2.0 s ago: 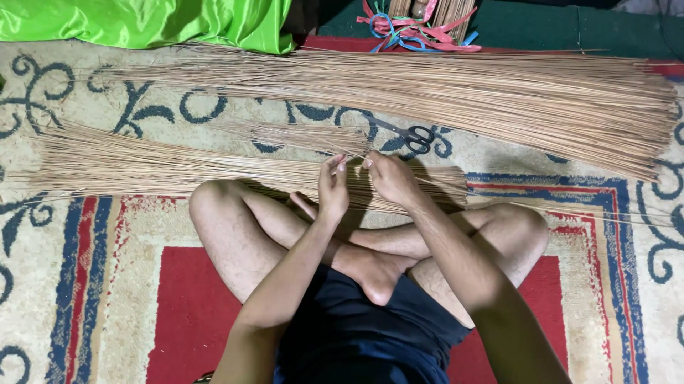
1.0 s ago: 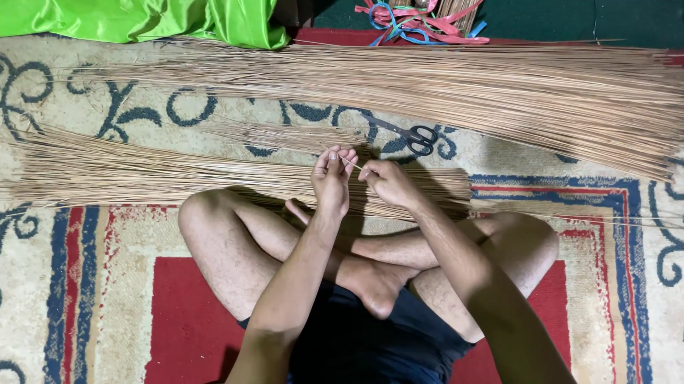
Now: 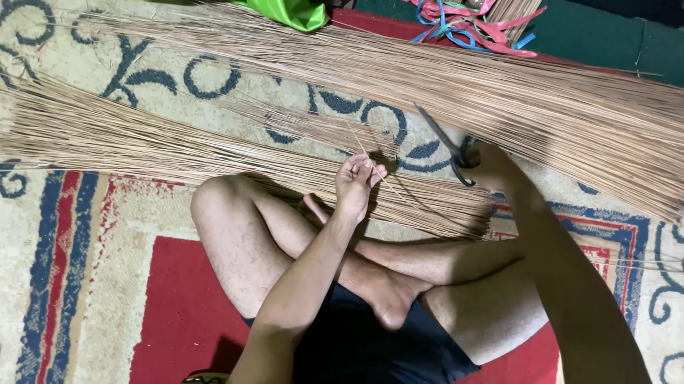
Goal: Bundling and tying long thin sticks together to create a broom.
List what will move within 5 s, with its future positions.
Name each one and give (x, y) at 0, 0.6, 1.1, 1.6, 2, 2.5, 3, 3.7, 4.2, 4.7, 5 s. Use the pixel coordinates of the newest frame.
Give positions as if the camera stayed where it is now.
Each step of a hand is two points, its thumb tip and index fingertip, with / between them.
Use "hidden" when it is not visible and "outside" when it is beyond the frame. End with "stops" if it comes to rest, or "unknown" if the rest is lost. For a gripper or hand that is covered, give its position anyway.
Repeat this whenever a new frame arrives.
black-handled scissors: (451, 148) (432, 158) (412, 156) (409, 156) (408, 156) (411, 153) (408, 151) (428, 135) stops
long thin stick: (497, 247) (442, 238) (425, 229) (422, 229) (421, 228) (422, 227) (423, 228) (455, 232) (501, 230) (517, 214) (517, 218)
left hand: (367, 162)/(367, 155) (372, 164)/(368, 159) (376, 165)/(373, 159) (374, 163)/(373, 157) (374, 163)/(373, 157) (374, 163)/(373, 157) (373, 163)/(372, 157) (360, 164)/(362, 156) (348, 161)/(351, 154) (308, 135)/(286, 133) (376, 196)/(394, 170)
right hand: (455, 176)/(463, 165) (432, 176)/(447, 167) (412, 176)/(437, 167) (413, 174)/(436, 165) (411, 172)/(435, 163) (411, 173)/(437, 161) (409, 171)/(438, 160) (439, 150)/(447, 143) (430, 149)/(430, 148) (430, 182)/(426, 186) (404, 188)/(401, 187)

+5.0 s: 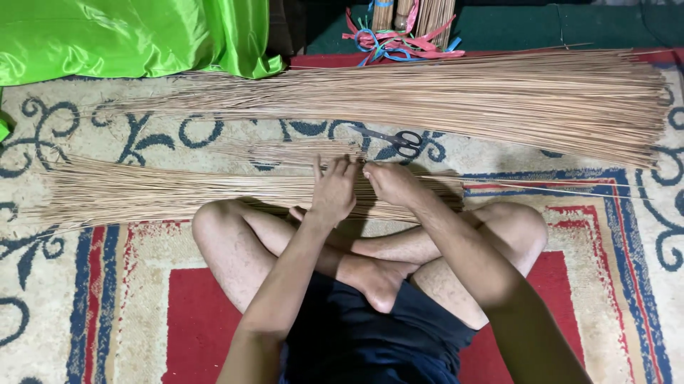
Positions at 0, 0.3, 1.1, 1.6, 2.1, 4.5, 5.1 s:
long thin stick: (470, 181) (420, 176) (370, 178) (312, 181) (286, 182) hidden hidden
left hand: (347, 191)/(357, 166) (324, 187)/(330, 179) (316, 186)/(318, 186) (350, 202)/(357, 181) (346, 196)/(352, 190) unknown
right hand: (369, 179)/(367, 180) (392, 180)/(389, 181) (404, 187)/(400, 185) (388, 187)/(383, 186) (404, 192)/(399, 188) (410, 188)/(411, 178) (402, 178)/(404, 169)

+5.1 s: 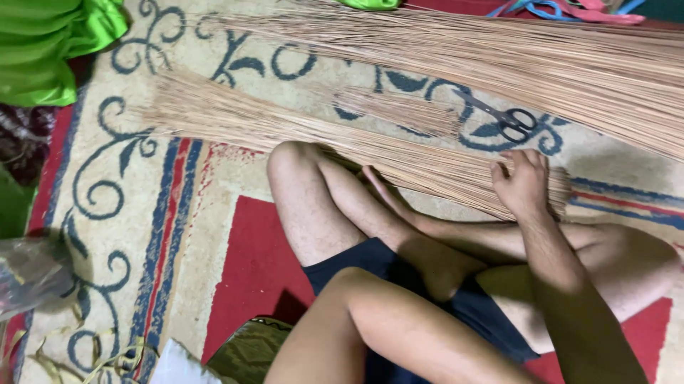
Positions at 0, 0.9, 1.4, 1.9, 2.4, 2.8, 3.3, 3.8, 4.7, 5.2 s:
long thin stick: hidden hidden hidden (492, 85) (489, 116) (476, 135) (440, 139) (389, 132) (354, 124) (353, 124)
right hand: (497, 164)/(503, 153) (465, 103)/(473, 93) (467, 116)/(471, 110) (475, 96)/(482, 84) (488, 124)/(490, 119) (495, 146)/(494, 142) (522, 169)/(521, 165) (472, 165)/(472, 163) (544, 180)/(539, 174) (553, 179)/(546, 175)

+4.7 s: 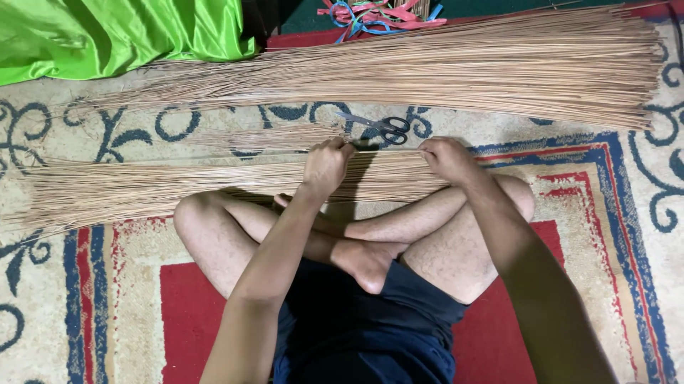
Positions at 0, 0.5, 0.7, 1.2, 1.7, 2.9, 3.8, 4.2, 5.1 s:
long thin stick: (251, 159) (253, 159) (252, 162) (252, 165) (254, 165) (261, 166) (258, 159) (267, 164) (299, 161)
left hand: (351, 153)/(350, 155) (366, 157)/(365, 158) (362, 159)/(365, 160) (358, 167)/(361, 166) (359, 171)/(361, 169) (362, 151)/(364, 152) (363, 146)/(362, 150) (381, 152)/(382, 155) (343, 166)/(345, 171)
right hand: (423, 156)/(419, 153) (435, 153)/(430, 152) (435, 161)/(429, 158) (436, 168)/(428, 166) (432, 171)/(430, 170) (453, 126)/(480, 111) (462, 126)/(477, 117) (443, 131)/(442, 115) (397, 166)/(396, 166)

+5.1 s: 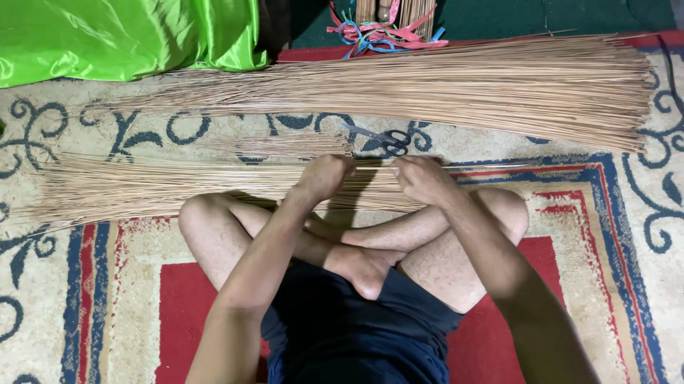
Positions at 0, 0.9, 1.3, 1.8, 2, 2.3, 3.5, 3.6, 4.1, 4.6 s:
black-handled scissors: (383, 138) (383, 138) (383, 138) (383, 138) (383, 138) (383, 138) (383, 138) (385, 138) (397, 129) (369, 144)
long thin stick: (305, 167) (356, 169) (389, 166) (430, 182) (471, 182) (470, 185) (464, 194) (464, 195) (401, 204) (367, 199)
left hand: (346, 173)/(348, 178) (353, 173)/(356, 176) (322, 174)/(326, 175) (353, 180)/(358, 180) (331, 178)/(336, 178) (323, 177)/(326, 178) (312, 159)/(314, 150) (314, 160)/(315, 150) (324, 162)/(319, 155) (319, 163)/(313, 158)
right hand: (398, 175)/(397, 175) (377, 179)/(375, 173) (422, 175)/(420, 173) (379, 183)/(378, 184) (407, 180)/(405, 181) (405, 186)/(403, 189) (366, 153)/(365, 155) (387, 143)/(389, 139) (403, 147)/(411, 141) (369, 157)/(382, 146)

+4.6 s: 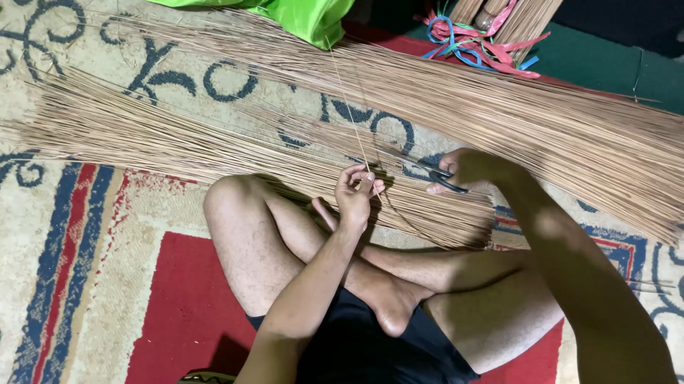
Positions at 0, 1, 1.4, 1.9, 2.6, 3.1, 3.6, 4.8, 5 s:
black-handled scissors: (430, 170) (403, 162) (402, 160) (402, 160) (395, 158) (416, 140) (431, 147) (447, 162) (447, 162)
long thin stick: (411, 229) (399, 220) (398, 221) (398, 220) (399, 220) (458, 243) (491, 254) (472, 223) (437, 202)
left hand: (370, 174)/(364, 166) (371, 174)/(367, 164) (371, 173)/(367, 163) (371, 173)/(367, 163) (367, 176)/(362, 166) (360, 175)/(360, 166) (358, 177)/(359, 170) (382, 199)/(391, 195) (345, 179)/(347, 176)
right hand: (433, 190)/(445, 179) (407, 179)/(428, 170) (406, 174)/(426, 166) (405, 176)/(426, 167) (400, 180)/(421, 167) (427, 164)/(437, 157) (447, 157)/(448, 148) (421, 211)/(415, 213) (456, 214)/(450, 214)

